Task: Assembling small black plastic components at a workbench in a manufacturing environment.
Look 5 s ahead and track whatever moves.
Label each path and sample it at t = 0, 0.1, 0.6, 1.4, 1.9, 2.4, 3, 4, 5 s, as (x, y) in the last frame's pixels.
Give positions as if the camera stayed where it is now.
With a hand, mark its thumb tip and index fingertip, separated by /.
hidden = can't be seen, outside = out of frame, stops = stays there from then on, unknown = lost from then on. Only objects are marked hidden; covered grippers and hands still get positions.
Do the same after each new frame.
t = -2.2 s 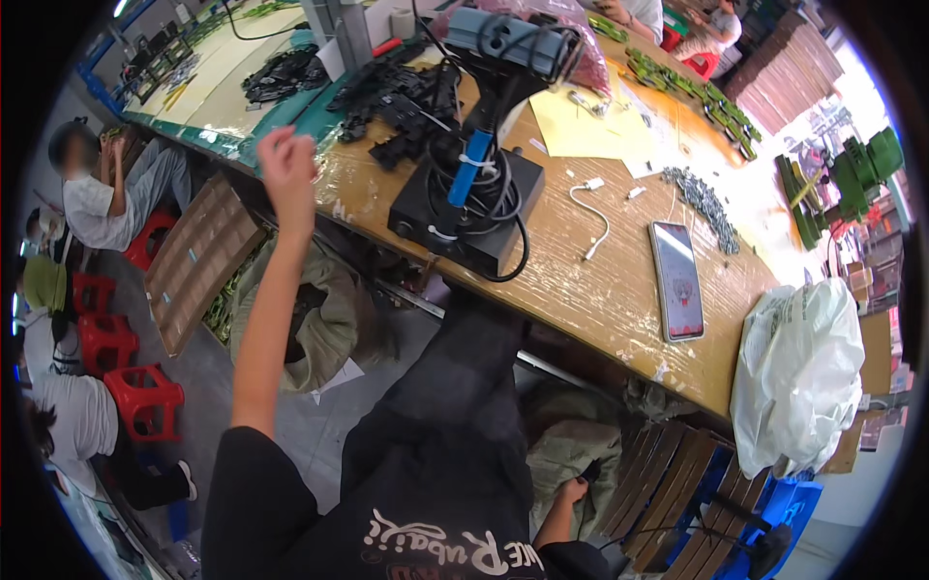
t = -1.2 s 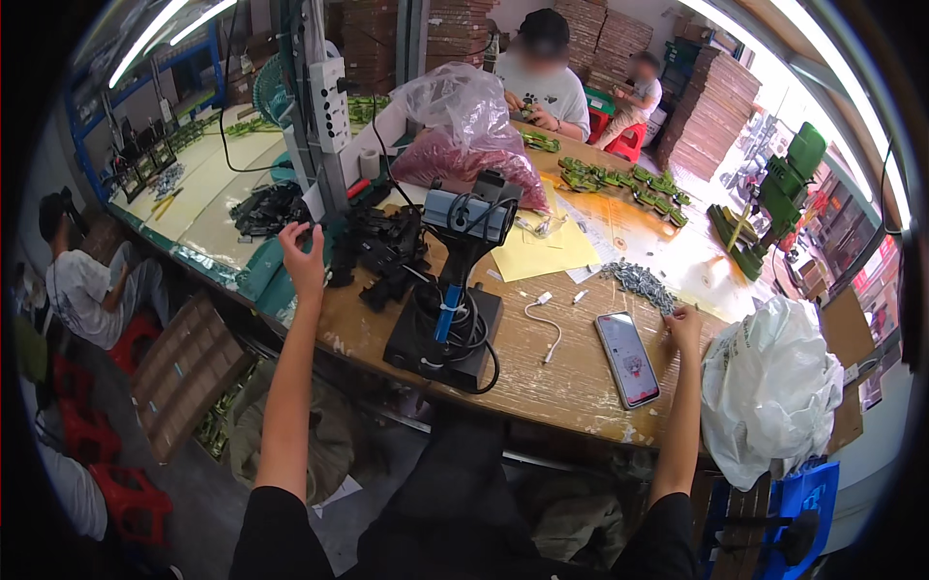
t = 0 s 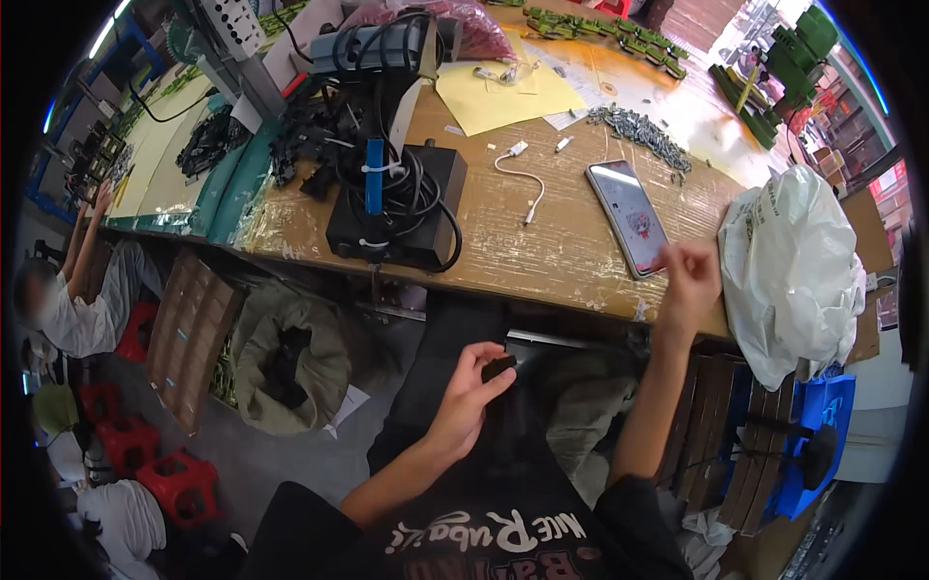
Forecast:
black plastic chassis plate: (498, 370) (506, 366) (519, 422) (508, 430) (517, 438) (504, 453) (494, 457) (489, 463) (408, 360)
small metal pin: hidden hidden (556, 378) (549, 391) (545, 411) (544, 415) (543, 418) hidden hidden
left hand: (511, 375)/(503, 354) (530, 375)/(514, 336) (540, 368)/(555, 364) (535, 381)/(560, 376) (536, 399)/(556, 385) (537, 399)/(552, 404) (532, 401)/(561, 403) (521, 427)/(547, 439) (405, 324)/(399, 321)
right hand: (669, 242)/(681, 250) (591, 316)/(615, 321) (560, 384)/(573, 370) (554, 407)/(562, 389) (543, 424)/(559, 408) (549, 426)/(562, 411) (544, 436)/(566, 414) (533, 452)/(547, 427) (448, 396)/(442, 368)

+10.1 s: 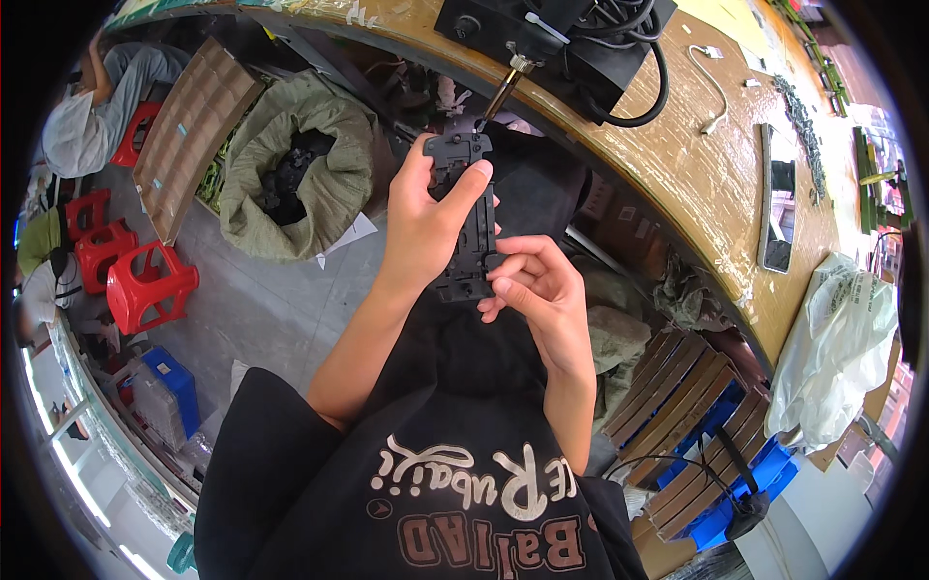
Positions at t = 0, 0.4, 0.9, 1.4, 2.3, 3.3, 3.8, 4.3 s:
black plastic chassis plate: (463, 219) (465, 215) (465, 215) (532, 255) hidden hidden hidden hidden
black plastic chassis plate: hidden hidden hidden hidden hidden outside (473, 128) (587, 330)
left hand: (488, 168)/(473, 161) (491, 161)/(477, 153) (489, 160)/(474, 155) (526, 230)/(504, 192) outside outside (437, 193)/(393, 100) (588, 339)/(604, 301)
right hand: (499, 282)/(500, 249) (502, 279)/(502, 245) (502, 281)/(504, 246) (545, 311)/(550, 292) (643, 380)/(653, 380) (798, 197)/(801, 192) (787, 278)/(798, 264) (658, 338)/(687, 320)

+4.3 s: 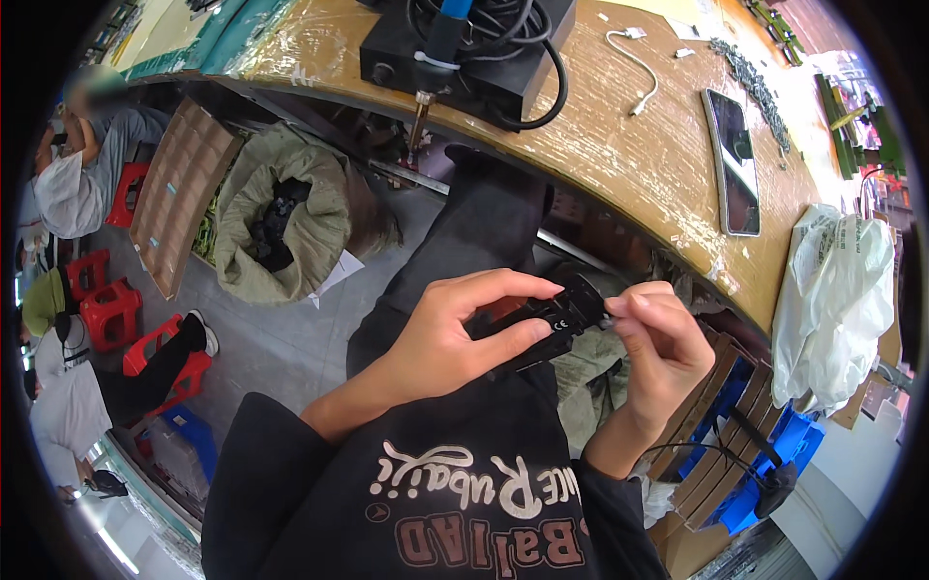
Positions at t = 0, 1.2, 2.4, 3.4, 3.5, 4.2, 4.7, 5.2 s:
black plastic chassis plate: (537, 325) (505, 320) (422, 244) (421, 235) (422, 234) (422, 232) (422, 241) (461, 281)
small metal pin: (607, 319) (560, 301) hidden hidden hidden hidden hidden hidden
left hand: (540, 333)/(549, 295) (510, 325)/(526, 291) (414, 199)/(412, 190) (415, 194)/(407, 188) (415, 192)/(409, 186) (415, 196)/(412, 176) (408, 206)/(415, 186) (454, 245)/(471, 237)
right hand: (613, 323)/(633, 299) (572, 302)/(574, 280) (463, 296)/(456, 258) (457, 285)/(455, 250) (457, 284)/(455, 249) (457, 284)/(453, 246) (460, 296)/(456, 255) (489, 322)/(482, 295)

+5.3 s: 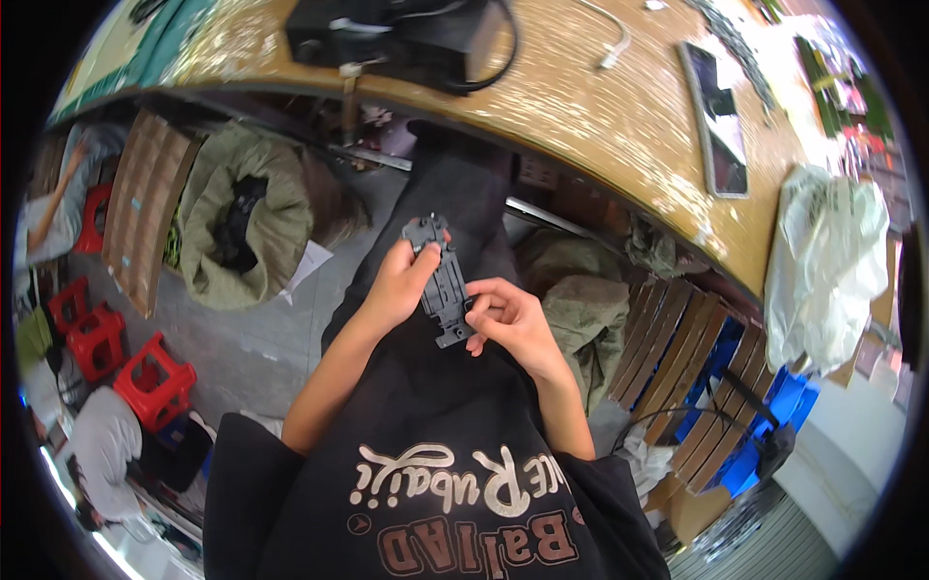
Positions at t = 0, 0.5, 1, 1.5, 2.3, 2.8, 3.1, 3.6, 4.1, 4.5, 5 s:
black plastic chassis plate: (440, 281) (591, 353) (595, 340) hidden hidden hidden hidden hidden hidden hidden hidden
black plastic chassis plate: hidden hidden hidden hidden outside (196, 22) (377, 176) (416, 309) (428, 331) (416, 336) (404, 381)
small metal pin: hidden hidden hidden hidden hidden (761, 204) (633, 254) (557, 315) (552, 315) (539, 319) (515, 350)
left hand: (435, 244)/(445, 240) (292, 195)/(295, 184) (191, 158)/(193, 145) outside outside (190, 32)/(191, 35) (365, 242)/(352, 211) (487, 330)/(428, 300) (495, 350)/(434, 324) (478, 356)/(415, 321) (428, 314)/(499, 351)
right hand: (475, 317)/(468, 290) (589, 362)/(586, 364) (611, 334)/(615, 330) (772, 124)/(780, 118) (779, 119)/(780, 107) (771, 219)/(783, 208) (638, 261)/(662, 255) (553, 327)/(582, 312) (554, 329)/(582, 314) (533, 333)/(568, 323) (518, 361)/(547, 352)

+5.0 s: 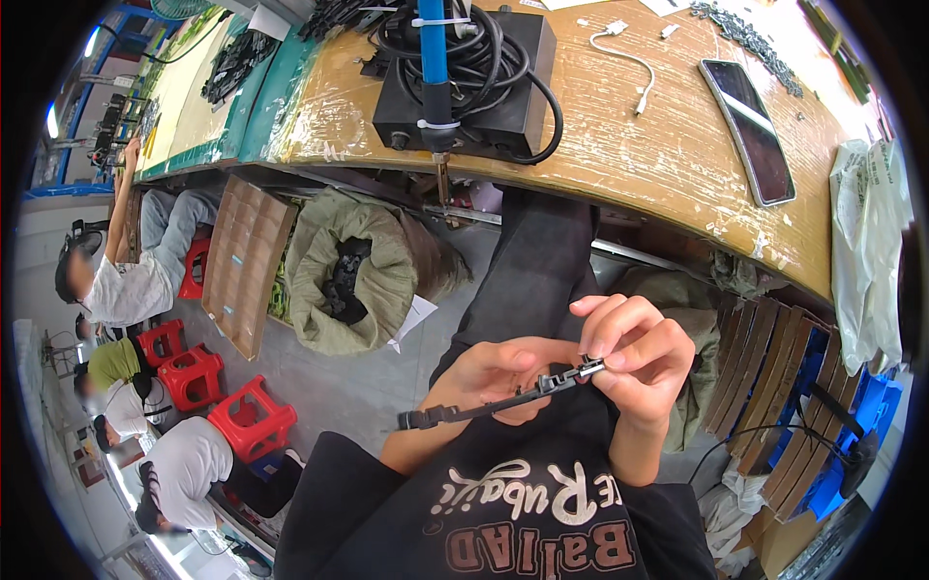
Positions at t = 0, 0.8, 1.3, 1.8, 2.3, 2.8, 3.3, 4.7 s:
black plastic chassis plate: (501, 400) (483, 317) (465, 288) (466, 288) (465, 283) (461, 283) (458, 282) (685, 367)
left hand: (521, 346)/(582, 375) (464, 268)/(462, 256) unknown
right hand: (593, 378)/(616, 368) (530, 329)/(526, 296) (507, 334)/(498, 298) (509, 338)/(500, 298) (507, 332)/(498, 292) (500, 332)/(495, 293) (495, 330)/(492, 292) (673, 377)/(678, 377)

